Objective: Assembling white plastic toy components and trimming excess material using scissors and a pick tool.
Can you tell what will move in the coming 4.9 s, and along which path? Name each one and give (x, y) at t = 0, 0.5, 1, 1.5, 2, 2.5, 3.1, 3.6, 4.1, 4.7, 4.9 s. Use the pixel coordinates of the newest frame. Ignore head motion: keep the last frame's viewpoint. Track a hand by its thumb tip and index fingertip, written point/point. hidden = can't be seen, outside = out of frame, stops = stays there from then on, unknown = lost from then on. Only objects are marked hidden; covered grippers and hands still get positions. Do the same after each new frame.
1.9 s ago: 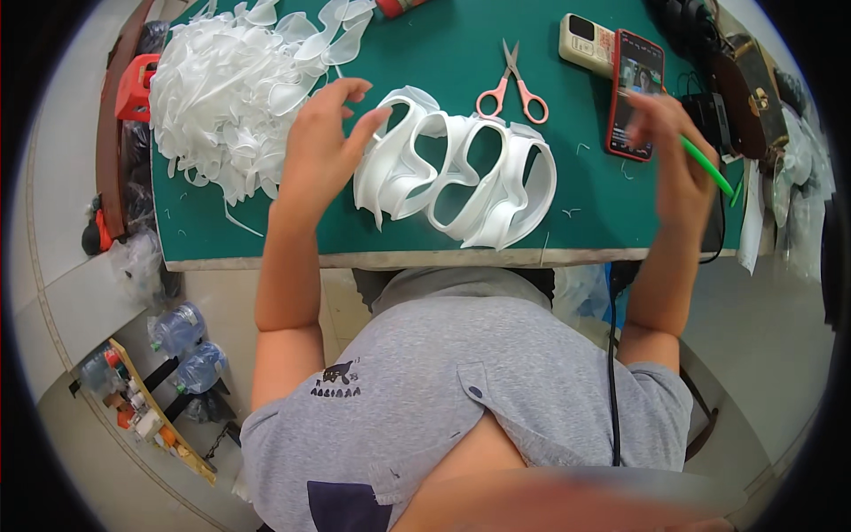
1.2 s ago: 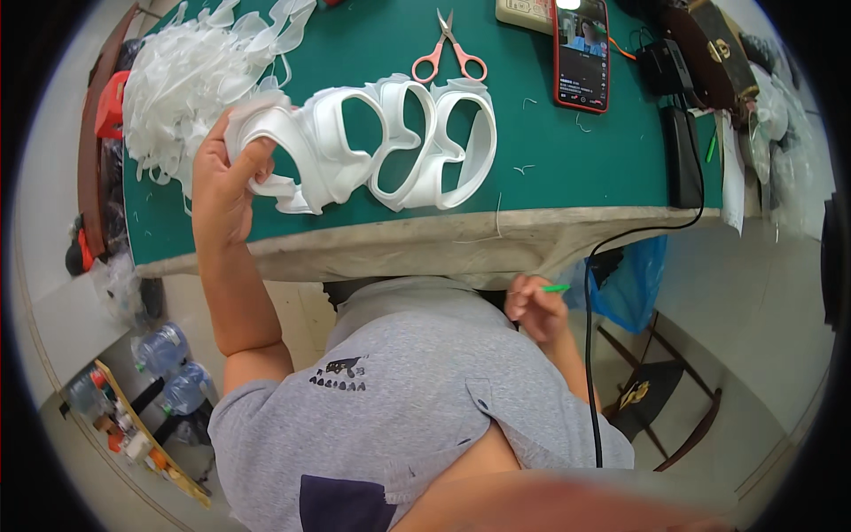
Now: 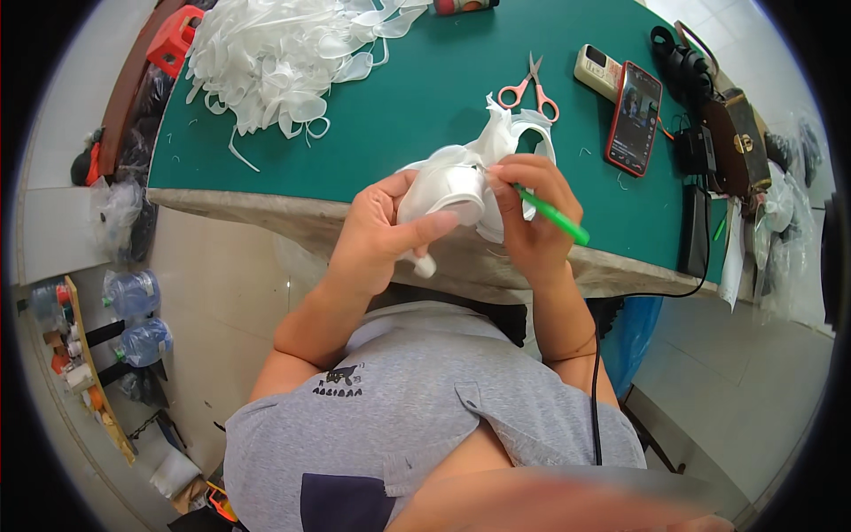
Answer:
green-handled pick tool: (545, 211) (563, 216) (528, 226) (513, 200) (526, 191) (542, 102) (563, 164) (527, 190) (523, 188) (525, 188) (529, 192)
pink-handled scissors: (531, 88) (531, 88) (531, 88) (531, 88) (531, 88) (532, 86) (532, 151) (497, 172) stops
white molded mask-shaped plastic piece: (441, 199) (434, 189) (422, 188) (414, 176) (427, 164) (431, 145) (428, 147) (430, 147) (433, 152) (435, 157) (434, 161)
left hand: (447, 215)/(442, 180) (447, 196)/(444, 165) (431, 181)/(427, 160) (415, 164)/(415, 148) (433, 142)/(437, 135) (442, 129)/(436, 107) (449, 135)/(435, 113) (456, 136)/(438, 114) unknown
right hand: (495, 180)/(499, 173) (504, 188)/(511, 178) (480, 189)/(485, 179) (470, 188)/(471, 180) (487, 168)/(481, 159) (532, 102)/(555, 96) (529, 159)/(528, 139) (514, 201)/(503, 172) stops

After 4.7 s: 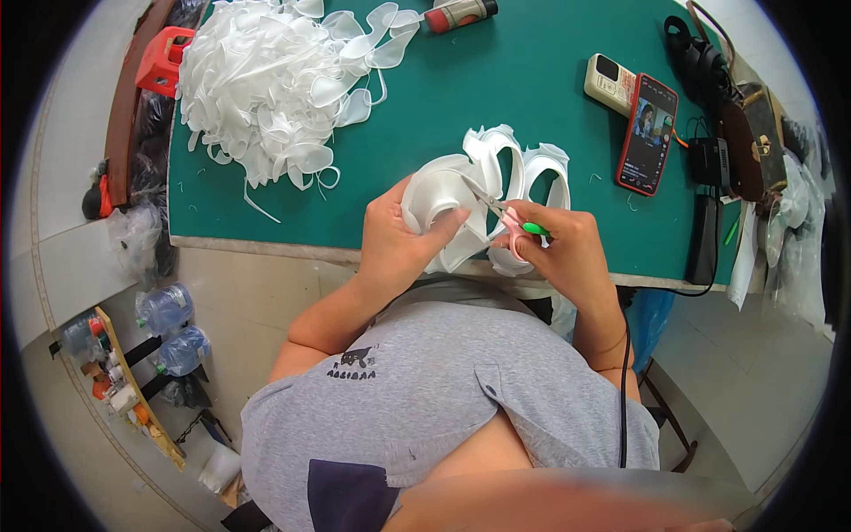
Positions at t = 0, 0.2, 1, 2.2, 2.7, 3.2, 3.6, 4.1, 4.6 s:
green-handled pick tool: (533, 229) (537, 233) (539, 235) (534, 236) (534, 234) (535, 237) (544, 239) (586, 175) (484, 155)
pink-handled scissors: (501, 214) (505, 218) (506, 222) (505, 223) (504, 224) (506, 226) (512, 230) (574, 176) (570, 163)
left hand: (467, 212)/(453, 182) (463, 217)/(455, 189) (463, 216)/(456, 186) (462, 217)/(452, 184) (461, 219)/(452, 189) (459, 227)/(458, 202) (452, 239)/(460, 213) (460, 218)/(457, 189) (465, 271)/(474, 248)
right hand: (520, 236)/(509, 207) (522, 242)/(511, 213) (524, 248)/(512, 216) (520, 249)/(509, 216) (517, 248)/(507, 212) (518, 251)/(505, 214) (532, 248)/(518, 219) (568, 184)/(578, 175) (457, 164)/(468, 163)

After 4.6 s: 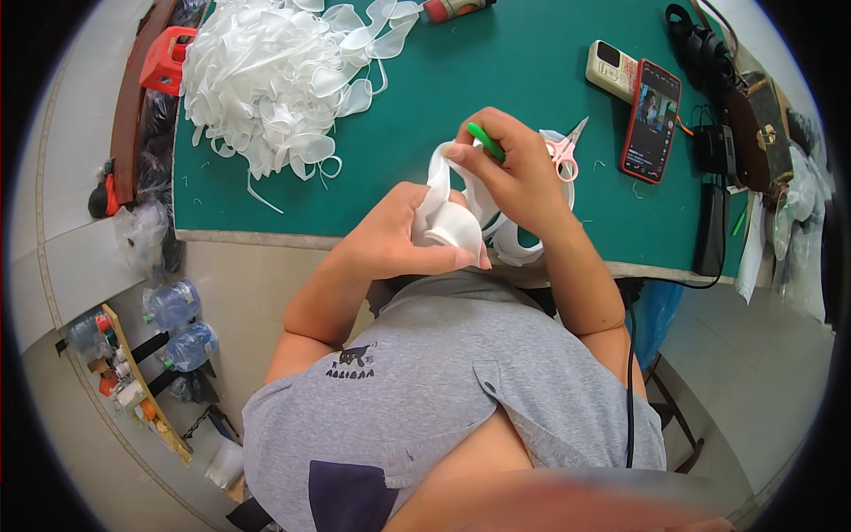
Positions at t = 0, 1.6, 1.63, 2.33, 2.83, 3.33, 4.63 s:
green-handled pick tool: (484, 140) (515, 136) (509, 143) (485, 161) (562, 120) (454, 199) (554, 158)
white molded mask-shaped plastic piece: (448, 210) (437, 158) (431, 158) (431, 146) (353, 129) (405, 148) (401, 158)
left hand: (464, 255)/(475, 233) (410, 141)/(438, 146) (401, 134)/(433, 140) (418, 139)/(423, 140) (283, 119)/(290, 107) (363, 120)/(371, 116) (415, 184)/(389, 114)
right hand: (457, 149)/(468, 149) (499, 137)/(477, 123) (492, 148)/(473, 128) (466, 166)/(462, 148) (543, 122)/(539, 116) (421, 231)/(446, 190) (523, 156)/(535, 143)

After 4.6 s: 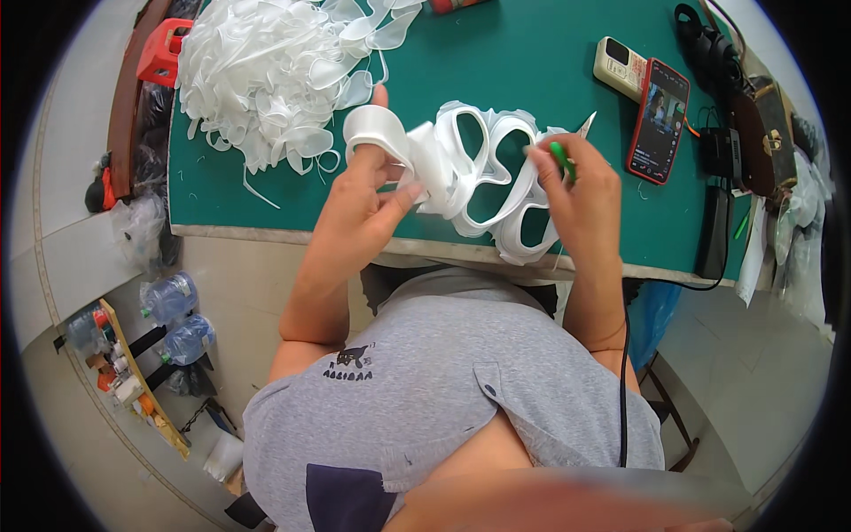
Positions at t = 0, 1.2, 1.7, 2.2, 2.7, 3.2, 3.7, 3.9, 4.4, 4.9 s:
green-handled pick tool: (561, 157) (580, 146) (593, 174) (524, 240) stops
pink-handled scissors: (581, 138) (570, 142) (564, 155) (488, 236) (487, 235) stops
white molded mask-shaped plastic piece: (403, 153) (437, 139) (444, 163) (445, 161) stops
left hand: (417, 181)/(391, 107) (439, 177)/(412, 100) (437, 184)/(427, 133) (450, 196)/(419, 129) (451, 199)/(418, 131) (453, 205)/(423, 132) (452, 206)/(426, 134) stops
right hand: (529, 154)/(542, 141) (556, 143)/(578, 141) (570, 182)/(577, 153) (496, 268)/(484, 247) (497, 271)/(486, 246) (490, 271)/(485, 242) (491, 271)/(492, 238) stops

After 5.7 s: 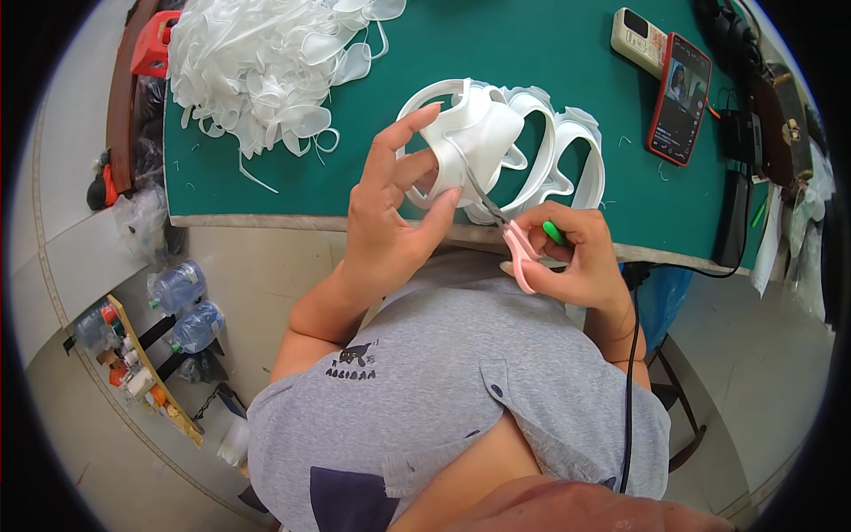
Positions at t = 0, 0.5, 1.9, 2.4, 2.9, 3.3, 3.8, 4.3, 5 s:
green-handled pick tool: (553, 233) (539, 155) (565, 168) (585, 175) (559, 244) (558, 238) (554, 235) (578, 250) (567, 246)
pink-handled scissors: (508, 226) (532, 141) (556, 154) (562, 155) (537, 227) (538, 221) (535, 218) (551, 223) (543, 226)
white molded mask-shaped plastic piece: (461, 136) (464, 137) (492, 144) (491, 148) (494, 144) (499, 147) (499, 146) (501, 147) (508, 150)
left hand: (456, 196)/(430, 114) (455, 187)/(430, 120) (480, 167)/(477, 147) (486, 173)/(489, 151) (498, 184)/(499, 167) (502, 180)/(503, 162) (493, 172)/(498, 153) (496, 176)/(498, 148) (498, 182)/(494, 155)
right hand: (521, 265)/(519, 234) (473, 174)/(511, 134) (513, 176)/(541, 148) (523, 179)/(549, 149) (541, 238)/(537, 228) (542, 239)/(540, 220) (540, 238)/(537, 215) (542, 241)/(541, 217) (546, 242)/(542, 225)

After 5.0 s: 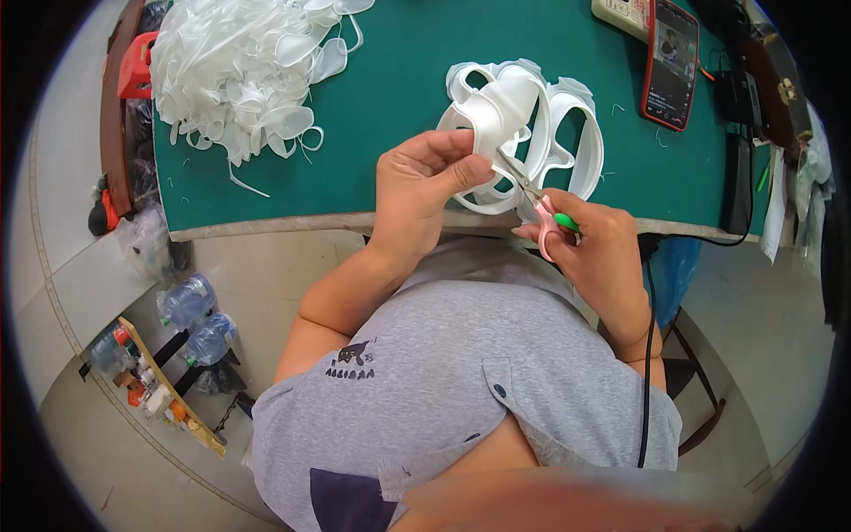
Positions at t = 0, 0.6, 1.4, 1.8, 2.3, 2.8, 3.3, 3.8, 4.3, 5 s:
green-handled pick tool: (566, 222) (561, 225) (560, 230) (557, 228) (559, 226) (560, 224) (556, 223) (579, 162) (602, 103) (639, 140)
pink-handled scissors: (539, 203) (531, 208) (534, 215) (537, 208) (543, 205) (541, 202) (534, 203) (570, 158) (582, 101) (617, 117)
white molded mask-shaped plastic piece: (493, 128) (495, 128) (497, 132) (497, 130) (499, 129) (499, 128) (498, 129) (498, 133) (498, 138) (467, 198)
left hand: (486, 162)/(479, 135) (481, 156)/(474, 138) (494, 152)/(496, 146) (493, 150)/(497, 146) (495, 149)/(500, 145) (496, 150)/(501, 147) (494, 150)/(499, 148) (495, 155)/(492, 145) (496, 181)/(495, 164) (424, 212)/(426, 197)
right hand: (543, 220)/(538, 203) (533, 232)/(528, 213) (538, 232)/(537, 218) (540, 230)/(542, 213) (546, 230)/(549, 203) (552, 224)/(546, 198) (544, 221)/(541, 202) (515, 170)/(541, 148) (550, 102)/(566, 86) (589, 131)/(623, 125)

